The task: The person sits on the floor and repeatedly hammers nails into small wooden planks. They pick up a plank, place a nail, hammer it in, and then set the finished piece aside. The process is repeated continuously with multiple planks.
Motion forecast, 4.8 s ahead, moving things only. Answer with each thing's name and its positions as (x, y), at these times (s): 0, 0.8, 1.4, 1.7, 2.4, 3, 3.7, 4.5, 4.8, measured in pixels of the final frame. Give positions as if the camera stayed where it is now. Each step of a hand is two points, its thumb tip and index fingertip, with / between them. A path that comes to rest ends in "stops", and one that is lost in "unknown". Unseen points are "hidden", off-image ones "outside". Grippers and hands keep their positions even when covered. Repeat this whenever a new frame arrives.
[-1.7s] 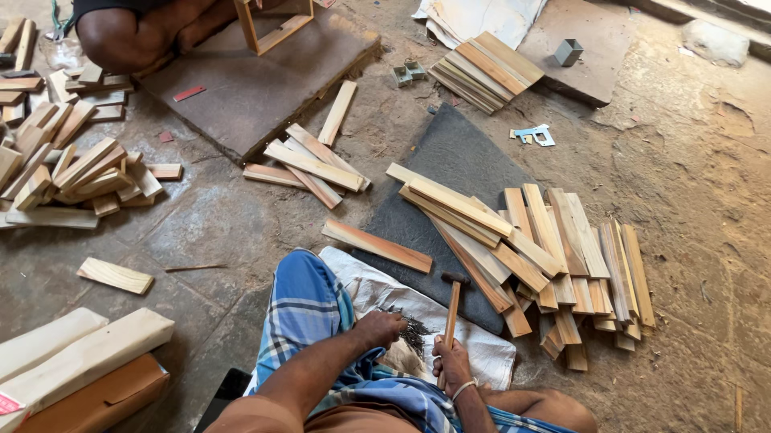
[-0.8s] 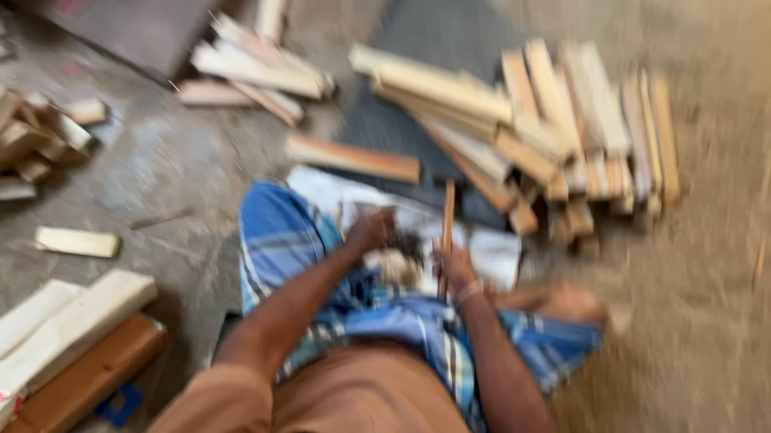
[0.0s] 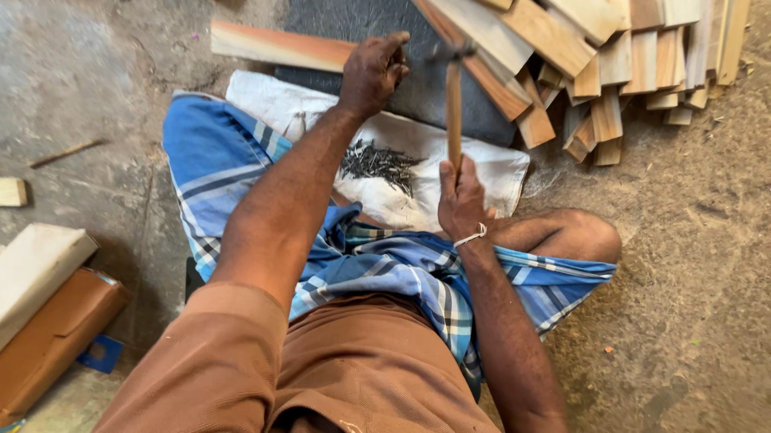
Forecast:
wooden-handled hammer: (454, 111) (447, 87) (450, 142) (451, 147) (453, 141) (443, 151) (451, 141) (460, 118) (442, 119)
reddish-orange wooden plank: (295, 49) (296, 43) outside outside outside outside hidden hidden hidden
pale plank with an orange edge: outside outside outside outside (352, 64) (314, 81) (314, 81) (309, 74) (304, 68)
left hand: (404, 71)/(407, 43) (403, 86)/(392, 24) outside outside (315, 78)/(310, 55) (395, 178)/(403, 174) (380, 110)/(391, 106) (400, 76)/(403, 61) (399, 75)/(400, 59)
right hand: (444, 162)/(448, 166) (442, 144)/(455, 142) (439, 182)/(440, 192) (433, 177)/(432, 183) (438, 171)/(437, 181) (436, 182)/(437, 191) (441, 180)/(442, 189) (449, 179)/(463, 164) (445, 171)/(467, 150)

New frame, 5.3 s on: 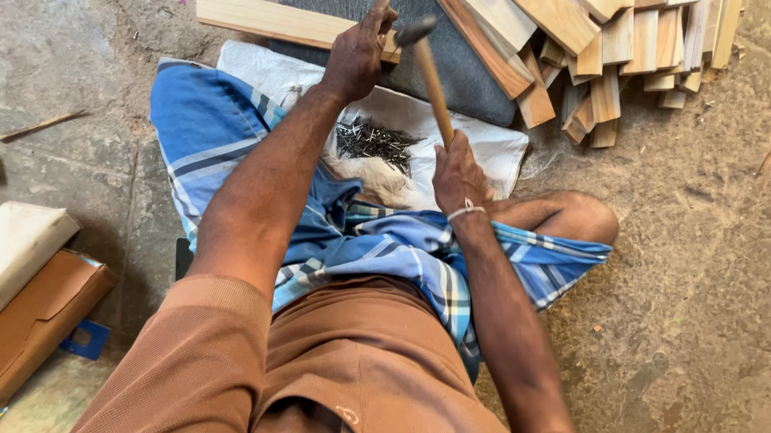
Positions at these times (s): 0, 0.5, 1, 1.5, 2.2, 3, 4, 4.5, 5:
wooden-handled hammer: (434, 91) (456, 107) (446, 108) (443, 107) (442, 105) (433, 107) (504, 71) (526, 77) (446, 103)
pale plank with an orange edge: (296, 25) (286, 7) (323, 32) (300, 30) (300, 30) (288, 33) (292, 30) (285, 24) (283, 18)
left hand: (381, 36)/(388, 1) (327, 11)/outside (304, 23)/outside (384, 130)/(389, 122) (386, 116)/(392, 117) (388, 38)/(395, 21) (384, 37)/(386, 31) (374, 32)/(380, 13) (343, 51)/(365, 24)
right hand: (439, 148)/(458, 136) (441, 153)/(441, 161) (436, 146)/(435, 160) (433, 145)/(433, 158) (429, 149)/(430, 152) (428, 149)/(421, 151) (468, 145)/(481, 134) (478, 152)/(487, 143) (442, 151)/(441, 164)

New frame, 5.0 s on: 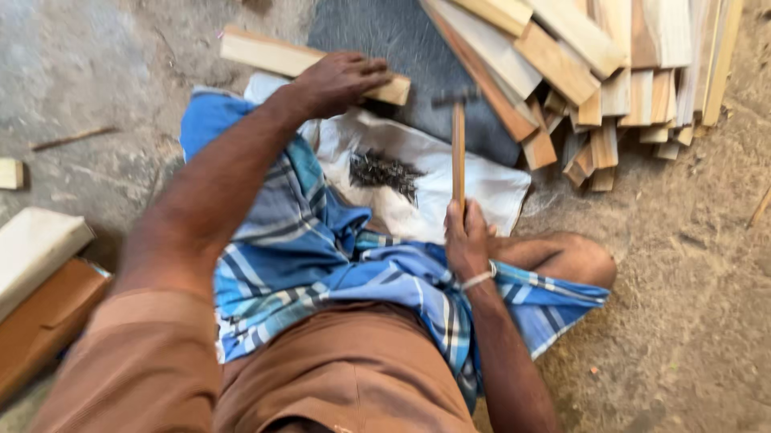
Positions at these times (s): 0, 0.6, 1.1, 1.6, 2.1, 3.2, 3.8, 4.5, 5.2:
wooden-handled hammer: (458, 154) (448, 179) (452, 174) (449, 171) (439, 167) (464, 142) (506, 180) (454, 164) (451, 163)
pale plank with an orange edge: (313, 65) hidden hidden outside outside hidden hidden hidden hidden
yellowish plank with a brown stripe: (492, 10) outside (407, 66) (333, 109) (333, 109) (323, 87) (334, 89) (328, 93) (323, 96)
left hand: (362, 95)/(387, 73) (419, 13)/outside (378, 59)/(379, 79) (363, 157)/(374, 147) (386, 180)/(400, 173) (414, 104)/(416, 84) (413, 126)/(414, 69) unknown
right hand: (451, 199)/(449, 210) (434, 200)/(432, 201) (435, 196)/(435, 197) (437, 204)/(435, 215) (433, 200)/(431, 211) (455, 200)/(466, 194) (467, 211)/(485, 194) (440, 202)/(439, 211) (438, 199)/(435, 206)

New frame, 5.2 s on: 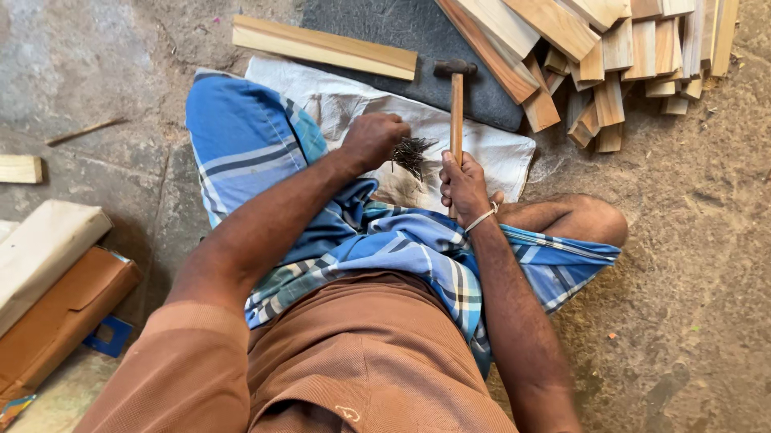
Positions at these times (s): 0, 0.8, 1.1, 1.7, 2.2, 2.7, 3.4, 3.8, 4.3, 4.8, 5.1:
wooden-handled hammer: (457, 120) (444, 118) (447, 119) (442, 96) (446, 98) (460, 158) (460, 158) (460, 158) (454, 135) (456, 90) (475, 83)
yellowish plank with a brown stripe: (324, 48) (324, 48) (319, 36) (312, 35) (318, 43) hidden hidden hidden hidden hidden hidden
whitish plank with an orange corner: (501, 24) (501, 24) (501, 24) (501, 24) (501, 24) (501, 24) outside (323, 34) (320, 31) (315, 28) (313, 20)
left hand: (395, 135)/(402, 134) (397, 56)/(406, 42) (407, 60)/(414, 38) (403, 60)/(406, 37) (400, 78)/(398, 32) outside (400, 160)/(400, 156) (390, 141)/(396, 140) (405, 51)/(411, 27) (413, 60)/(414, 36) (413, 62)/(413, 23)
right hand: (443, 152)/(441, 161) (438, 155)/(438, 163) (440, 152)/(438, 162) (449, 141)/(466, 129) (453, 146)/(467, 146) (492, 89)/(521, 59) (484, 72)/(472, 71) (408, 81)/(397, 61) (446, 165)/(441, 166) (450, 136)/(465, 131) (466, 137)/(473, 134)

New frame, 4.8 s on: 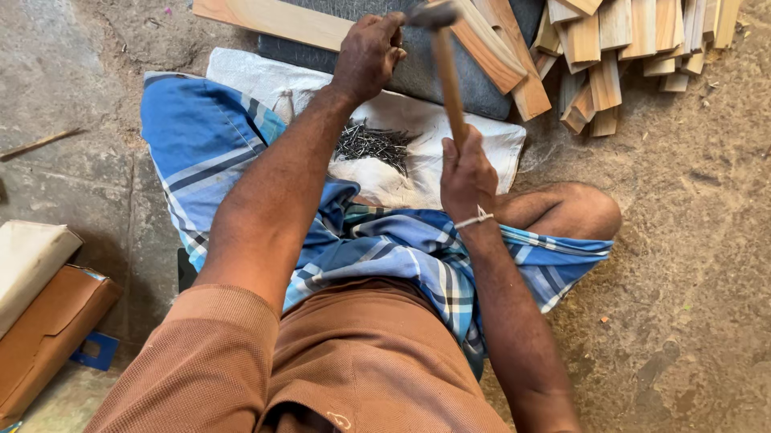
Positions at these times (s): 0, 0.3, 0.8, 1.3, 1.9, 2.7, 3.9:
wooden-handled hammer: (449, 84) (470, 76) (458, 92) (455, 111) (437, 105) (445, 102) (443, 100)
whitish plank with an orange corner: (293, 23) (290, 14) (289, 19) (321, 17) (296, 29) (296, 29) (285, 32)
left hand: (403, 53)/(403, 26) (402, 54)/(401, 12) (392, 58)/(406, 28) outside (383, 139)/(392, 134) (387, 136)/(389, 133) (396, 38)/(396, 36)
right hand: (446, 140)/(462, 133) (464, 142)/(471, 136) (450, 151)/(460, 152) (442, 151)/(446, 162) (428, 152)/(429, 158) stops

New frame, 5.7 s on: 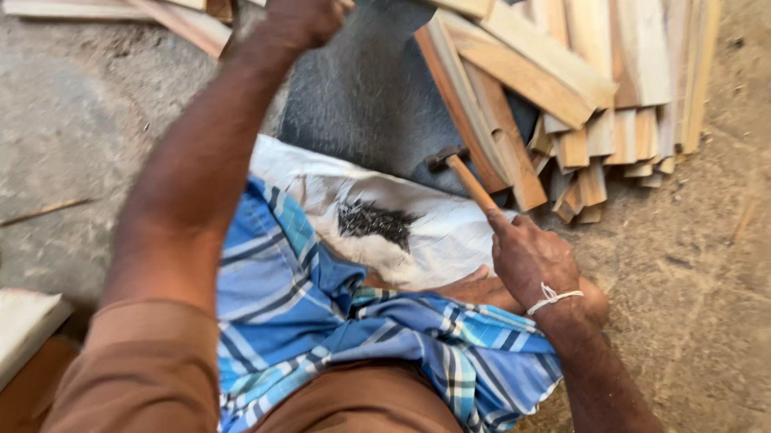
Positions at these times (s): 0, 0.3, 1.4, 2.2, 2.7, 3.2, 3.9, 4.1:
wooden-handled hammer: (475, 190) (475, 191) (430, 178) (440, 191) (429, 186) (418, 180) (474, 192) (469, 196)
pale cream wooden plank: hidden (404, 2) (354, 144) stops
right hand: (498, 244)/(492, 210) (498, 232)/(489, 206) (426, 221)/(429, 213) (427, 231)/(434, 212) unknown

